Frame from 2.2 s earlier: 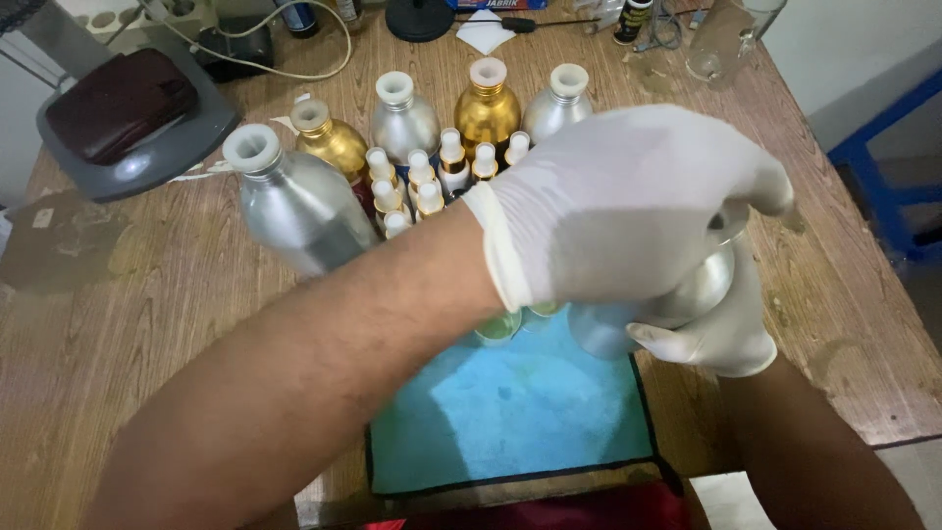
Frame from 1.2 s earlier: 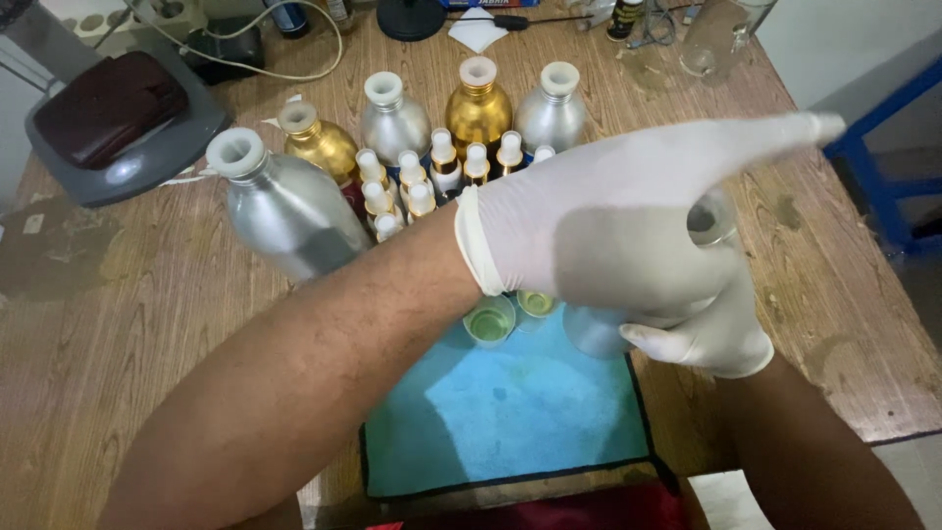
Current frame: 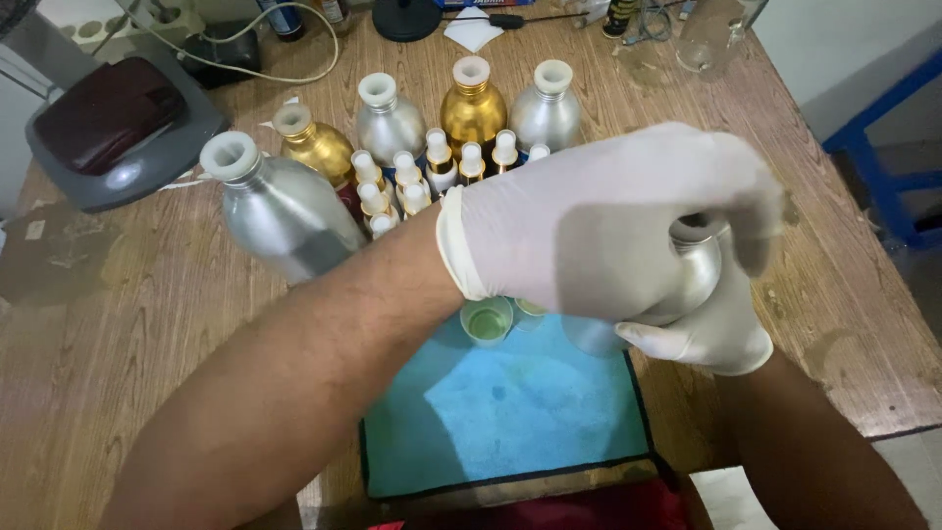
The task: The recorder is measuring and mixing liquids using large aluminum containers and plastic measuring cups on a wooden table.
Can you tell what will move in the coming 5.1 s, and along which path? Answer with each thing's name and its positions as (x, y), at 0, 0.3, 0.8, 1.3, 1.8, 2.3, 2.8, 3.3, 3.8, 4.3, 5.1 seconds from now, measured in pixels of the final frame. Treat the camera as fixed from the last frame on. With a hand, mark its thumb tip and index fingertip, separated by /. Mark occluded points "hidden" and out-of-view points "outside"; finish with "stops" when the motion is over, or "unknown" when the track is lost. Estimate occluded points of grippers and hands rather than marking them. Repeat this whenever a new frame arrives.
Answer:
large aluminum bottle: (670, 297) (654, 299) (661, 299) (652, 298) (643, 289) (650, 238) (612, 176) (605, 166) (598, 160) stops
white plastic bottle stopper: (696, 225) (694, 211) (695, 211) (692, 216) (687, 223) (706, 167) (662, 92) (649, 89) stops
left hand: (684, 240)/(744, 215) (700, 251)/(750, 174) (695, 252)/(738, 179) (697, 214)/(731, 183) (700, 264)/(744, 163) (495, 355)/(513, 293) (454, 358)/(455, 311) (460, 357)/(454, 302) (472, 365)/(452, 284) (473, 364)/(456, 283) (478, 358)/(462, 286)
right hand: (623, 329)/(650, 208) (623, 334)/(641, 216) (623, 331)/(656, 193) (625, 335)/(652, 203) (626, 334)/(655, 211) (621, 295)/(651, 185) (573, 218)/(643, 127) (564, 208)/(633, 125) (633, 252)/(676, 204) (532, 333)/(529, 286) (519, 325)/(519, 297)

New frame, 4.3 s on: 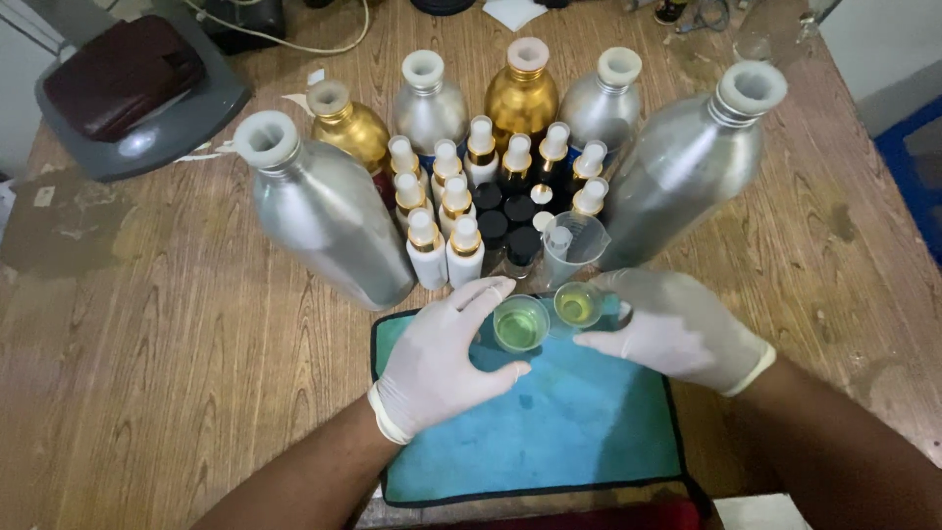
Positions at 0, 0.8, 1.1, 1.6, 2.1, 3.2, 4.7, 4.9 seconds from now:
small clear measuring cup: (575, 306) (578, 305) (570, 312) (556, 318) (549, 319) (551, 311) (577, 313) (577, 313)
left hand: (521, 372)/(509, 284) (525, 365)/(511, 287) (529, 371)/(513, 296) (532, 373)/(512, 301) (533, 372)/(513, 301) (530, 371)/(514, 303) (508, 390)/(477, 311) (393, 345)/(289, 274)
right hand: (582, 342)/(582, 292) (567, 332)/(568, 302) (565, 331)/(563, 303) (576, 334)/(563, 301) (580, 334)/(561, 300) (569, 339)/(560, 295) (595, 374)/(620, 343) (638, 427)/(658, 383)

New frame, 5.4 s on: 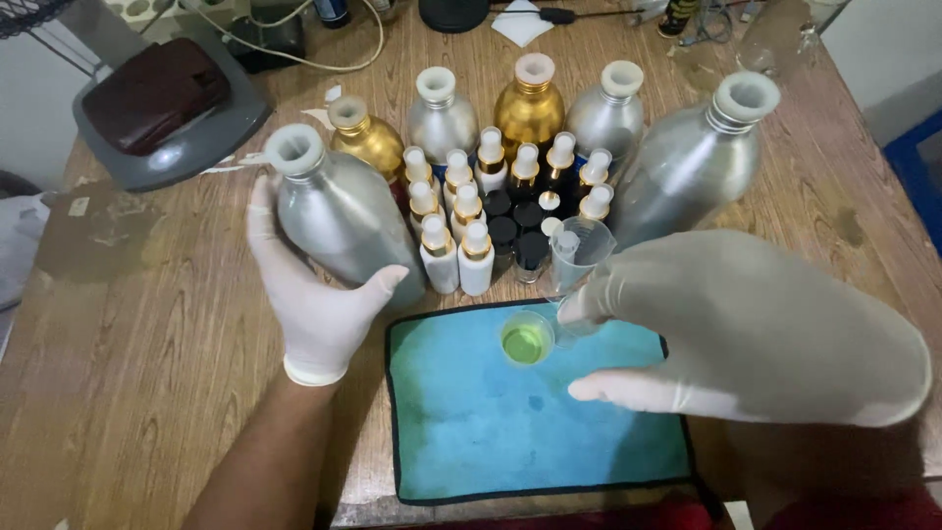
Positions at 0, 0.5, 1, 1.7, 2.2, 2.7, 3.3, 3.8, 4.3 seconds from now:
large aluminum bottle: (343, 221) (300, 241) (424, 333) (432, 341) (429, 350) (430, 345) (434, 333) stops
white plastic bottle stopper: (293, 149) (210, 180) (418, 297) (416, 307) (411, 312) (416, 310) (414, 304) (418, 302) (420, 298)
left hand: (405, 270)/(265, 187) (361, 278)/(219, 206) (447, 410)/(400, 270) (382, 348)/(409, 257) (379, 347)/(430, 291) (407, 394)/(458, 273) (411, 362)/(440, 250) (414, 376)/(446, 256) (411, 349)/(444, 249)
right hand: (592, 393)/(581, 320) (618, 348)/(599, 269) (465, 389)/(454, 232) (448, 394)/(418, 252) (445, 401)/(423, 271) (449, 398)/(425, 286) (443, 401)/(413, 268) (450, 399)/(426, 274) (449, 401)/(420, 269)

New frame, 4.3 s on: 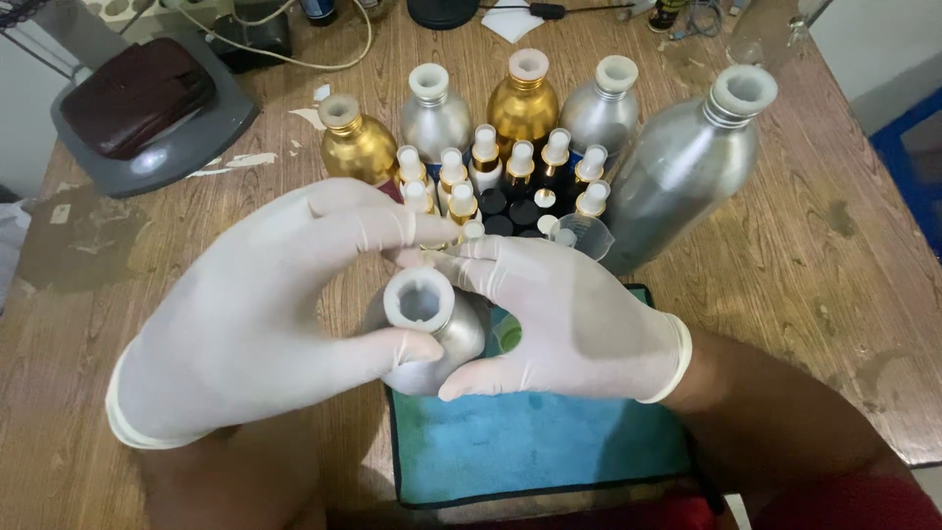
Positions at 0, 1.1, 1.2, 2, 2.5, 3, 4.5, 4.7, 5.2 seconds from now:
large aluminum bottle: (436, 331) (432, 354) (432, 354) (429, 340) (443, 339) (466, 348) (469, 343) stops
small clear measuring cup: (580, 312) (580, 312) (580, 312) (580, 312) (585, 317) (593, 322) (591, 330) stops
white plastic bottle stopper: (418, 299) (636, 353) (652, 349) (623, 335) (623, 335) (623, 335) hidden hidden hidden
left hand: (410, 350)/(441, 247) (419, 458)/(360, 219) (405, 430)/(327, 190) (469, 429)/(393, 278) (474, 403)/(409, 274) (474, 406)/(451, 278) (472, 401)/(486, 279) (475, 400)/(485, 284) (475, 399)/(493, 283)
right hand: (450, 401)/(416, 267) (645, 382)/(593, 325) (650, 375)/(623, 349) (592, 352)/(580, 294) (575, 345)/(571, 311) (579, 347)/(575, 321) (574, 358)/(578, 324) stops

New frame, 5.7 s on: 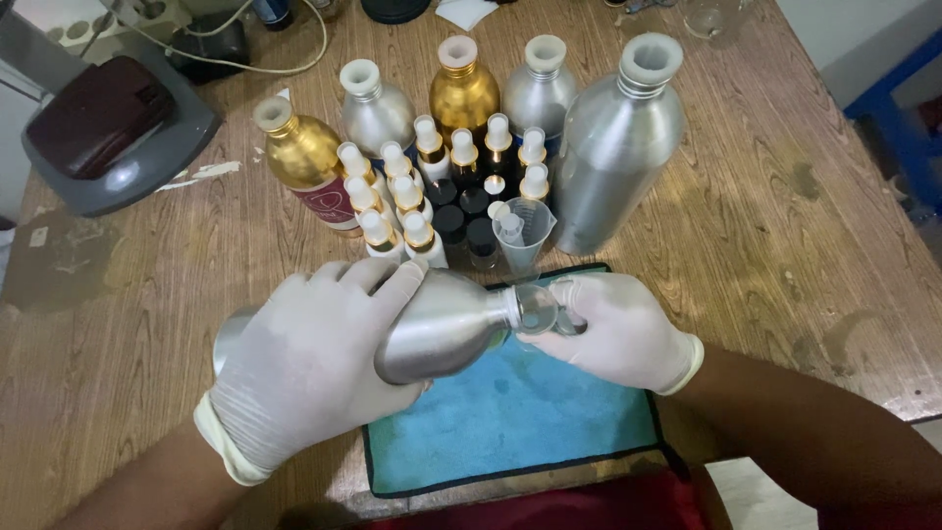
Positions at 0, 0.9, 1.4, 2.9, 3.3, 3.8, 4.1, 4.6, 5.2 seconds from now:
large aluminum bottle: (405, 330) (404, 329) (404, 328) (385, 335) (364, 335) (364, 325) stops
small clear measuring cup: (534, 309) (534, 311) (535, 310) (521, 304) (506, 301) (496, 302) (493, 303) (530, 294) (525, 304)
left hand: (414, 384)/(418, 273) (417, 385)/(415, 274) (418, 386)/(418, 275) (422, 401)/(373, 270) (411, 406)/(327, 271) (400, 402)/(338, 266) stops
right hand: (524, 339)/(527, 303) (524, 339)/(535, 312) (524, 339)/(541, 316) (516, 327)/(515, 304) (523, 324)/(507, 279) (522, 313)/(500, 276) (522, 315)/(496, 281) (526, 319)/(521, 288) (521, 335)/(522, 304)

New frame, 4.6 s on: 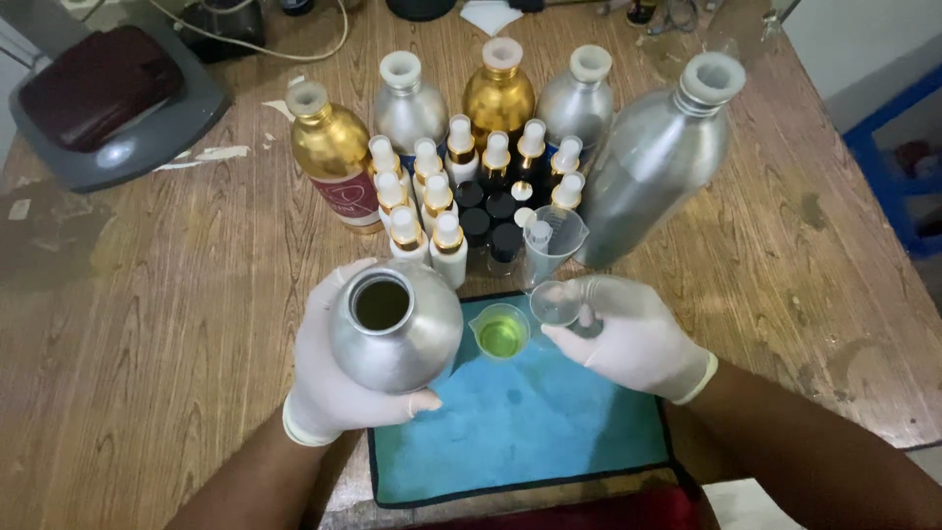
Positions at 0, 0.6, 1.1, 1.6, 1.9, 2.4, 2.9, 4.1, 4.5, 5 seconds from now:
large aluminum bottle: (396, 330) (394, 329) (392, 328) (395, 329) (392, 330) (378, 358) (383, 350) (382, 346) (381, 345) (387, 337)
white plastic bottle stopper: hidden (582, 329) (584, 334) (636, 337) (493, 283) (361, 317) stops
left hand: (431, 414)/(370, 267) (427, 414)/(375, 266) (427, 415)/(372, 269) (430, 416)/(370, 267) (428, 415)/(384, 273) (424, 426)/(402, 278) (419, 420)/(387, 275) (419, 419)/(394, 267) (421, 423)/(383, 258) (420, 418)/(390, 264)
right hand: (547, 330)/(544, 298) (544, 346)/(543, 315) (571, 353)/(577, 318) (617, 370)/(580, 323) (488, 341)/(523, 308) (364, 359)/(366, 328) (381, 343)/(343, 291) (377, 344)/(308, 242) (368, 348)/(308, 238) (361, 359)/(316, 237)

